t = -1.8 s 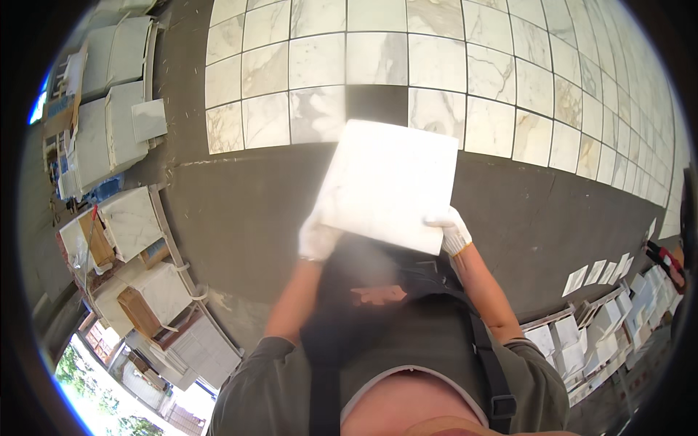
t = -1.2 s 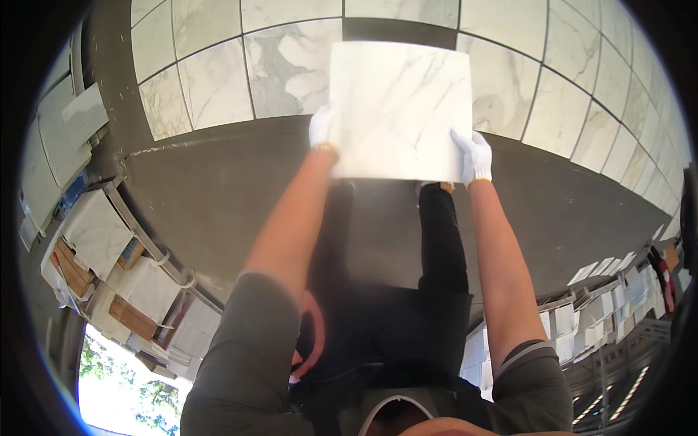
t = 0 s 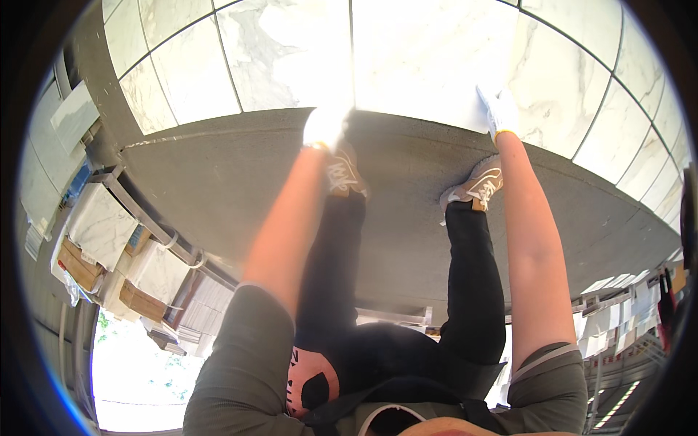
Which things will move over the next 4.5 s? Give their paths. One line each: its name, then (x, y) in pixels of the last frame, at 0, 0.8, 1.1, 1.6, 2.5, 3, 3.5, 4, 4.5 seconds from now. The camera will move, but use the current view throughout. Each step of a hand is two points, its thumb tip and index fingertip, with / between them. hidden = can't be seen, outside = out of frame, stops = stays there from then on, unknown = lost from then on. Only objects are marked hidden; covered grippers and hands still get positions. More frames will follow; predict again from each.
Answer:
left hand: (349, 105)/(348, 101) (363, 107)/(359, 103) (364, 109)/(357, 103) (363, 106)/(356, 101) (364, 98)/(355, 92) (361, 101)/(353, 89) (374, 98)/(364, 95) outside outside
right hand: (477, 87)/(487, 96) (479, 122)/(485, 115) (472, 127)/(480, 118) (475, 126)/(485, 114) (477, 124)/(488, 111) (479, 129)/(487, 112) (488, 108)/(491, 98) outside outside

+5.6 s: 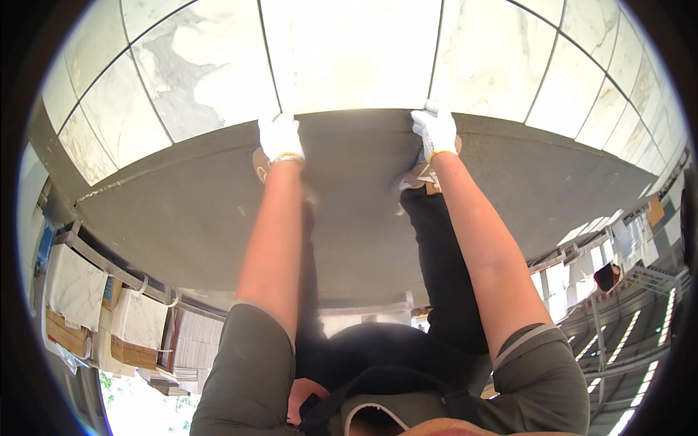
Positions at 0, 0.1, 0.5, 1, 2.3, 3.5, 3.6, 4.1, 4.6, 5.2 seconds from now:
left hand: (283, 113)/(277, 109) (284, 112)/(277, 108) (273, 207)/(265, 201) (249, 357)/(242, 340) (211, 382)/(203, 363) (138, 345)/(129, 323) (138, 342)/(129, 321) (119, 315)/(116, 287) (152, 363)/(158, 353) (241, 401)/(252, 390)
right hand: (416, 116)/(423, 106) (414, 121)/(426, 105) (388, 200)/(395, 174) (463, 318)/(461, 287) (489, 372)/(499, 347) (389, 370)/(395, 357) (388, 377)/(395, 362) (349, 382)/(358, 369) (330, 368)/(336, 355) (332, 364)/(338, 356)

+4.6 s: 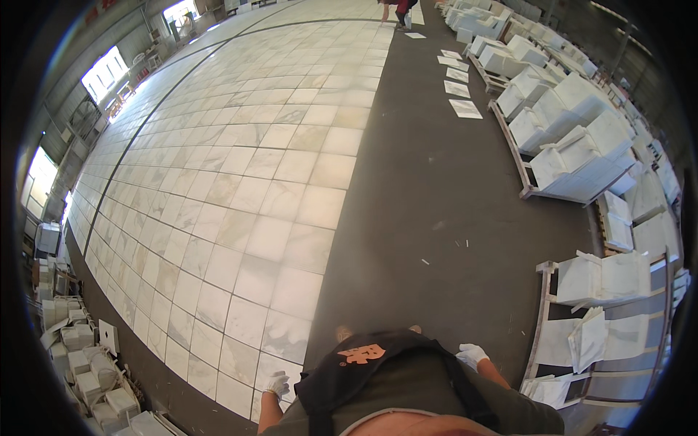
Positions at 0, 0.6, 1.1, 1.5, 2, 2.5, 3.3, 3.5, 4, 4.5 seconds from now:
left hand: (288, 377)/(289, 370) (323, 368)/(323, 358) (318, 349)/(321, 344) (326, 267)/(326, 262) (353, 237)/(354, 236) (364, 228)/(365, 229) (365, 179)/(368, 178) (379, 148)/(380, 148) (391, 136)/(390, 137) (403, 122)/(401, 124)
right hand: (456, 355)/(457, 348) (487, 356)/(487, 349) (489, 338)/(491, 332) (487, 321)/(489, 318) (483, 319)/(483, 316) (517, 242)/(520, 239) (503, 247)/(499, 248) (496, 235)/(493, 235) (497, 209)/(496, 211) (506, 130)/(505, 131)

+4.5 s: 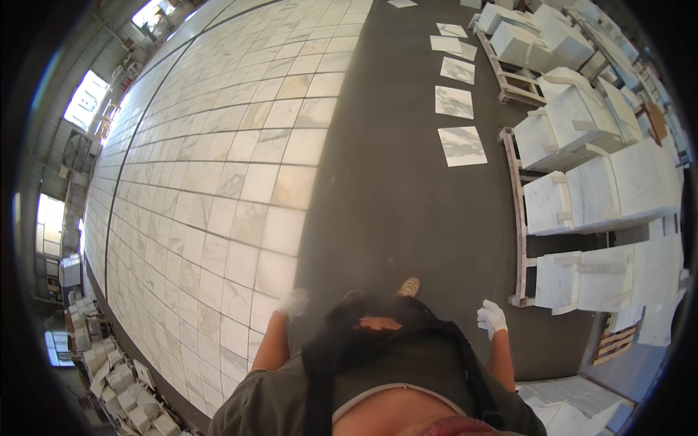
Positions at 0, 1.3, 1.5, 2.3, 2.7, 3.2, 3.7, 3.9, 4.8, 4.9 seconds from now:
left hand: (306, 304)/(308, 297) (328, 267)/(331, 268) (341, 298)/(346, 295) (334, 247)/(338, 244) (332, 233)/(337, 231) (320, 256)/(322, 254) (312, 225)/(316, 223) (315, 201)/(319, 198) (329, 143)/(329, 143) (322, 143)/(322, 142)
right hand: (481, 308)/(480, 305) (502, 236)/(503, 241) (498, 235)/(501, 238) (497, 281)/(498, 282) (492, 261)/(493, 262) (474, 232)/(477, 235) (462, 217)/(461, 220) (463, 224)/(463, 225) (466, 117)/(466, 117) (462, 119)/(461, 121)

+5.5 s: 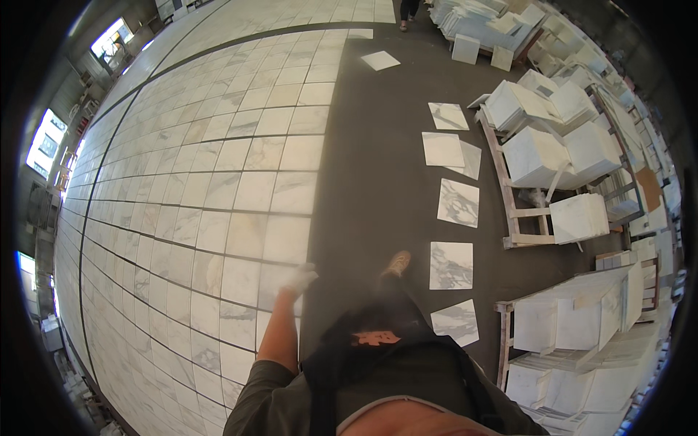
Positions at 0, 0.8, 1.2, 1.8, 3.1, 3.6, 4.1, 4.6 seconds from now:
left hand: (311, 277)/(312, 271) (302, 257)/(304, 254) (289, 168)/(290, 165) (318, 118)/(320, 116) (334, 50)/(333, 54) (342, 30)/(339, 35) (336, 20)/(336, 25) (362, 56)/(360, 60)
right hand: (448, 370)/(448, 367) (456, 186)/(456, 185) (445, 184)/(446, 187) (449, 113)/(451, 113) (432, 58)/(430, 59) (418, 19)/(418, 22) (390, 9)/(392, 13) (383, 45)/(388, 49)

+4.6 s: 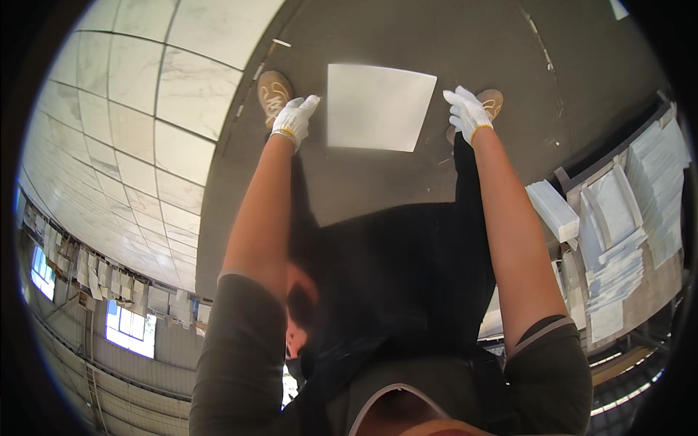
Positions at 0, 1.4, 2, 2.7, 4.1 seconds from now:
plain white marble tile: (378, 107) (413, 80) (400, 51) (396, 55) outside
left hand: (315, 107)/(309, 99) (345, 30)/(344, 46) (351, 17)/(353, 31) (348, 18)/(345, 33) outside
right hand: (446, 94)/(456, 91) (483, 51)/(476, 51) (452, 40)/(470, 36) (396, 46)/(410, 26) (443, 5)/(436, 16)

